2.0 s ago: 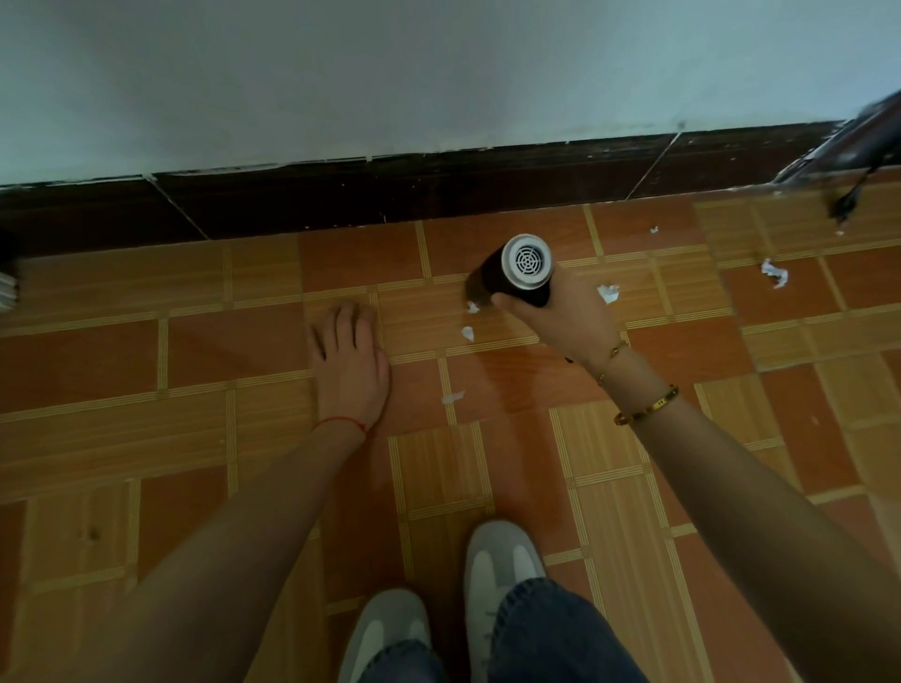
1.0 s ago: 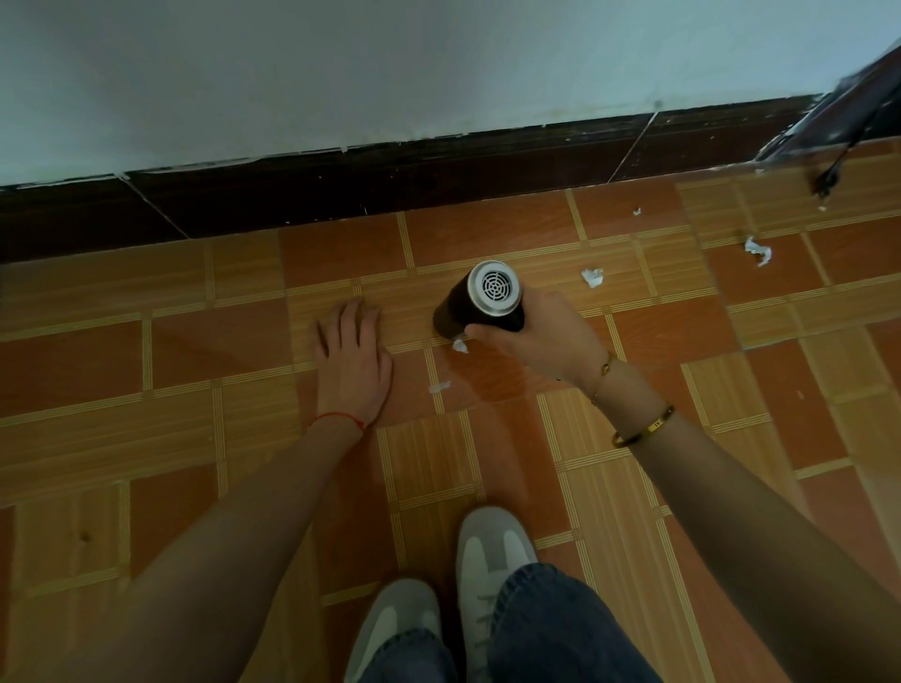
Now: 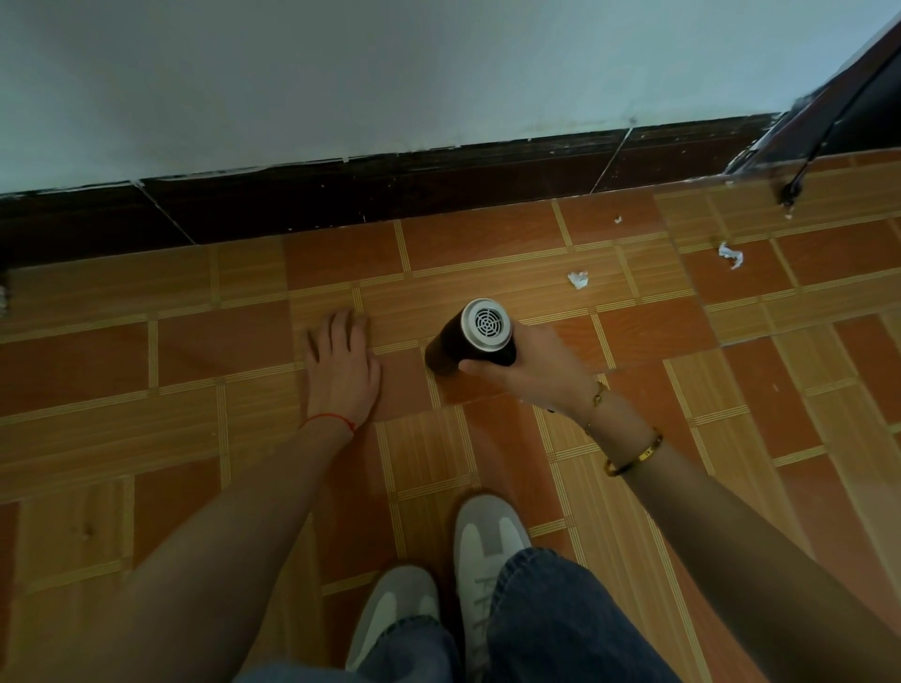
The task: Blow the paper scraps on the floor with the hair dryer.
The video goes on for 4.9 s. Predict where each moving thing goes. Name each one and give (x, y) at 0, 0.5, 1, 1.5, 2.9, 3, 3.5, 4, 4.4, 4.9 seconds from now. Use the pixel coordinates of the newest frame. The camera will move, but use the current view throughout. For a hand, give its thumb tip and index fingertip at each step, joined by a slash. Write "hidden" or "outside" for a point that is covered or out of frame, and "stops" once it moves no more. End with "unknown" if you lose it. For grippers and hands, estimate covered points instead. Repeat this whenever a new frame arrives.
black hair dryer with silver grille: (472, 337) (467, 321) (511, 274) (516, 217) (551, 196) (579, 192) (560, 224) (612, 244) (645, 257) (627, 272)
left hand: (366, 355)/(358, 324) (370, 347)/(361, 316) (422, 311)/(414, 281) (428, 306)/(419, 273) (427, 305)/(420, 273) (427, 305)/(420, 273) (429, 306)/(420, 276) (484, 305)/(478, 277) (514, 309)/(509, 280) (515, 308)/(509, 278)
right hand: (462, 364)/(474, 326) (454, 344)/(476, 298) (491, 292)/(516, 266) (493, 232)/(524, 209) (527, 210)/(561, 189) (553, 204)/(590, 185) (541, 241)/(564, 222) (591, 260)/(613, 240) (623, 270)/(649, 248) (612, 286)/(630, 266)

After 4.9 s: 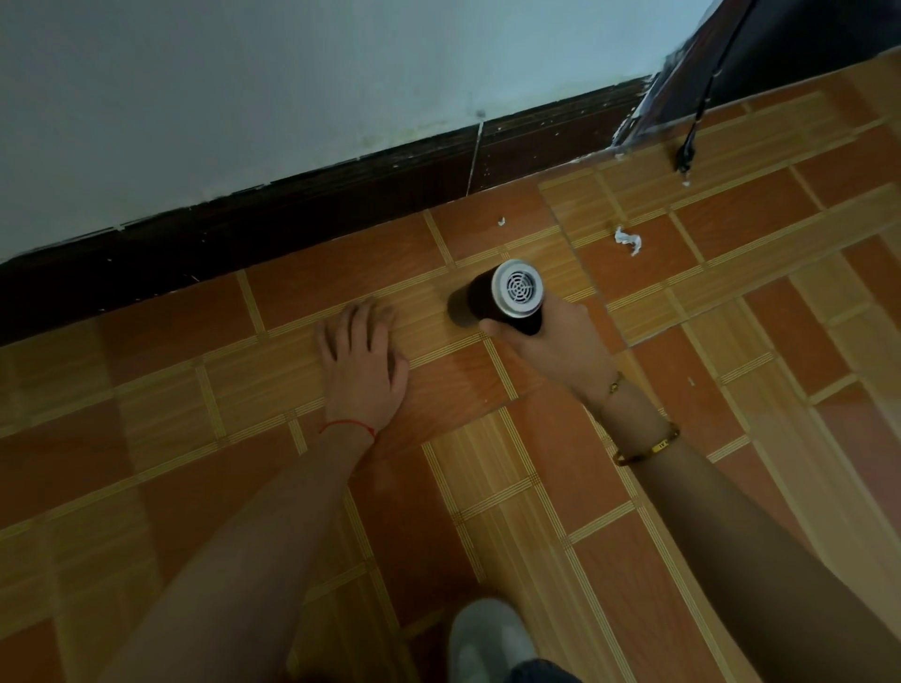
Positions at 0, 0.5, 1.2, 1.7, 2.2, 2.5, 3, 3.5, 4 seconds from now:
black hair dryer with silver grille: (501, 296) (551, 210) (529, 237) (618, 270) (664, 276) (693, 263) (662, 237) (641, 216) (595, 214)
long twisted white paper scrap: (628, 241) (628, 241) (628, 241) (628, 241) (628, 241) (633, 240) (600, 229) (571, 221) hidden
left hand: (395, 349)/(386, 313) (394, 349)/(384, 313) (398, 348)/(386, 315) (417, 345)/(397, 315) (504, 312)/(495, 276) stops
right hand: (482, 319)/(508, 284) (517, 222)/(556, 215) (507, 254)/(539, 224) (595, 284)/(629, 268) (641, 285)/(673, 280) (664, 266)/(696, 278) (639, 241)/(676, 241) (615, 222)/(650, 215) (575, 228)/(596, 226)

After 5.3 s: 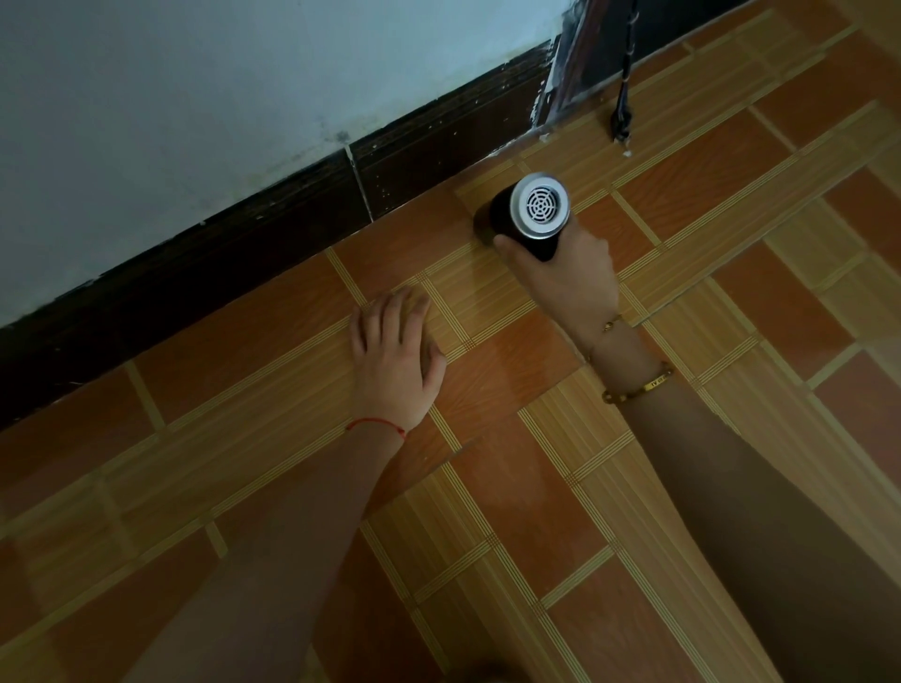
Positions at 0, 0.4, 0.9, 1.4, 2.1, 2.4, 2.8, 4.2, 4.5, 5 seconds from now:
black hair dryer with silver grille: (525, 214) (529, 173) (474, 188) (547, 223) (684, 331) (585, 383) (597, 350) (360, 259) (344, 269) (367, 266)
left hand: (430, 343)/(419, 302) (431, 343)/(420, 301) (432, 344)/(418, 301) (433, 343)/(418, 303) (471, 396)/(466, 354) (460, 410)/(452, 366) (409, 417)/(396, 375) (338, 432)/(317, 388) stops
right hand: (497, 234)/(544, 204) (498, 191)/(540, 180) (445, 208)/(487, 185) (515, 240)/(569, 206) (651, 343)/(707, 324) (560, 410)/(603, 380) (567, 370)/(622, 339) (332, 286)/(375, 231) (318, 299)/(359, 238) (341, 301)/(379, 248)

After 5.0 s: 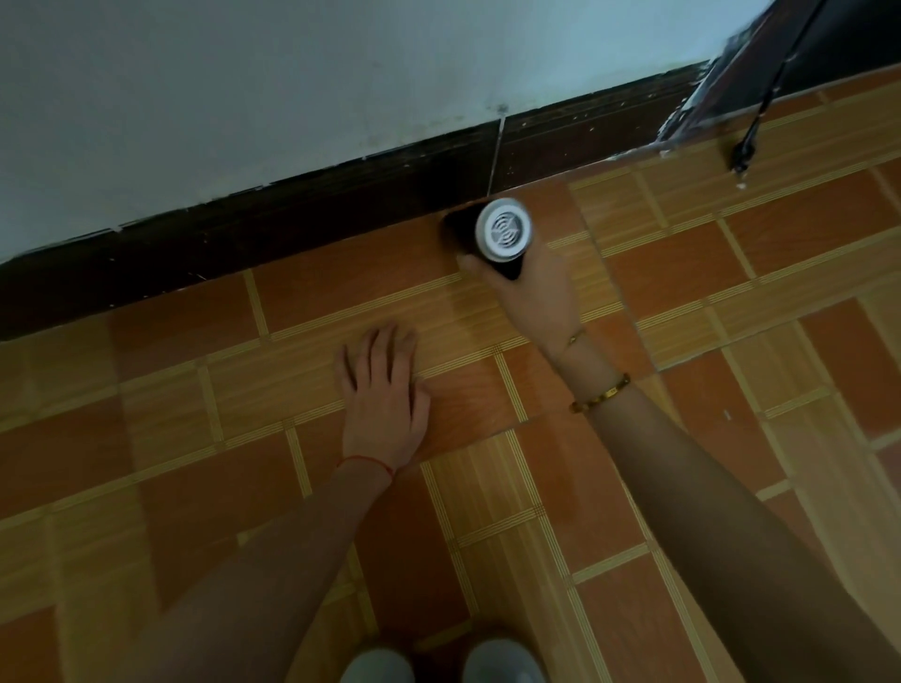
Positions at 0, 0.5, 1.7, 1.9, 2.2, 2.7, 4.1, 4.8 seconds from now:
black hair dryer with silver grille: (491, 234) (530, 299) (240, 387) (248, 332) (173, 357) (138, 320) (11, 512) outside
left hand: (417, 378)/(407, 337) (414, 381)/(405, 340) (150, 511)/(131, 473) (143, 504)/(121, 470) (167, 486)/(142, 454) (167, 490)/(140, 453) (34, 631)/outside (37, 651)/outside
right hand: (464, 259)/(503, 221) (502, 326)/(538, 285) (226, 429)/(261, 374) (227, 369)/(263, 301) (155, 393)/(183, 323) (117, 354)/(150, 280) (3, 564)/(10, 485) outside

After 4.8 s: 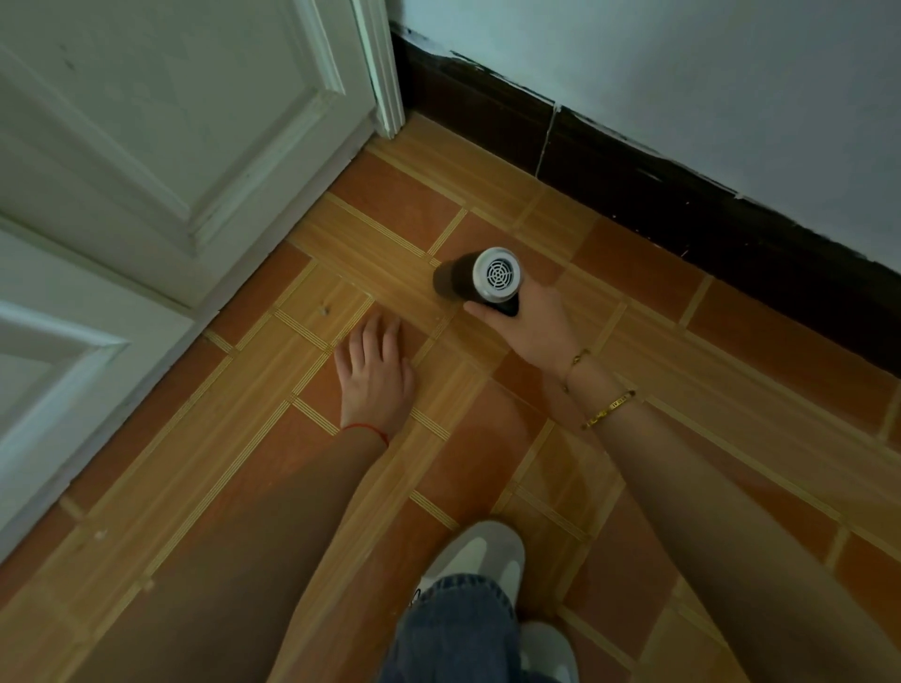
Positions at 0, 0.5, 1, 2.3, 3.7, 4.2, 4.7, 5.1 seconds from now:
black hair dryer with silver grille: (481, 279) (491, 216) (455, 171) (416, 211) (674, 363) (673, 425) (800, 442) (719, 397)
left hand: (404, 358)/(390, 324) (385, 329)/(373, 301) (388, 322)/(379, 291) (388, 323)/(378, 291) (511, 357)/(509, 325) (570, 370)/(575, 337) (579, 376)/(581, 342) (579, 377)/(583, 341)
right hand: (465, 304)/(488, 266) (468, 232)/(501, 209) (431, 189)/(465, 162) (405, 240)/(426, 210) (644, 375)/(679, 358) (648, 440)/(675, 424) (766, 440)/(794, 440) (693, 401)/(725, 395)

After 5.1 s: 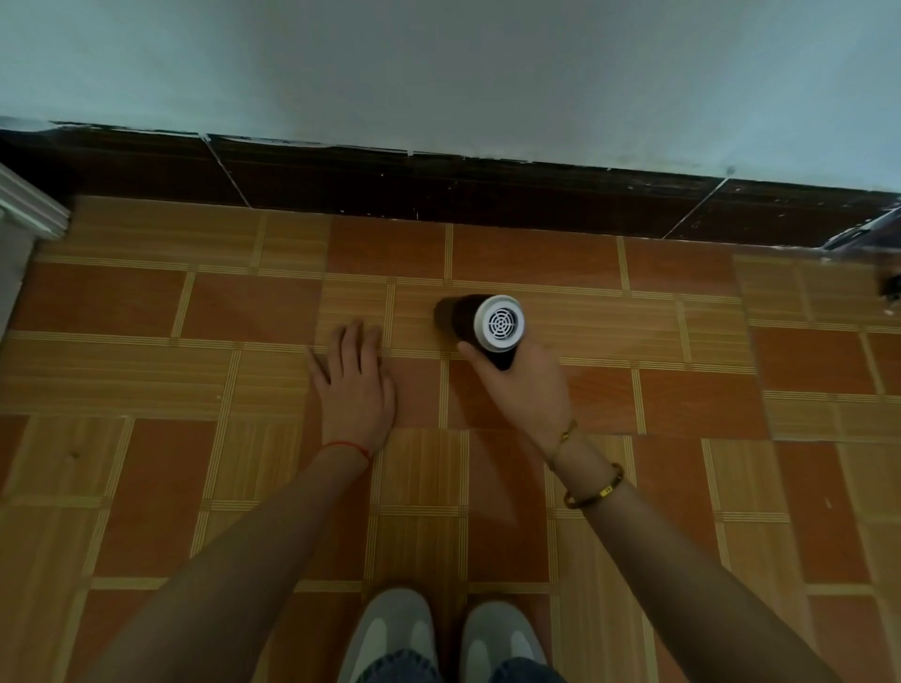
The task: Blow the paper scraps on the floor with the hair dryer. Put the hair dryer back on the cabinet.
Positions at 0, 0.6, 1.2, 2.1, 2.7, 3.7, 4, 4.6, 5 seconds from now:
black hair dryer with silver grille: (484, 325) (518, 326) (517, 326) (489, 339) (479, 260) hidden hidden hidden hidden
left hand: (382, 368)/(373, 333) (382, 367)/(374, 336) (420, 300)/(436, 307) (427, 319)/(425, 314) (407, 236)/(407, 236) unknown
right hand: (463, 341)/(492, 319) (494, 344)/(520, 332) (516, 315)/(498, 348) (498, 334)/(473, 364) (493, 247)/(469, 298) unknown

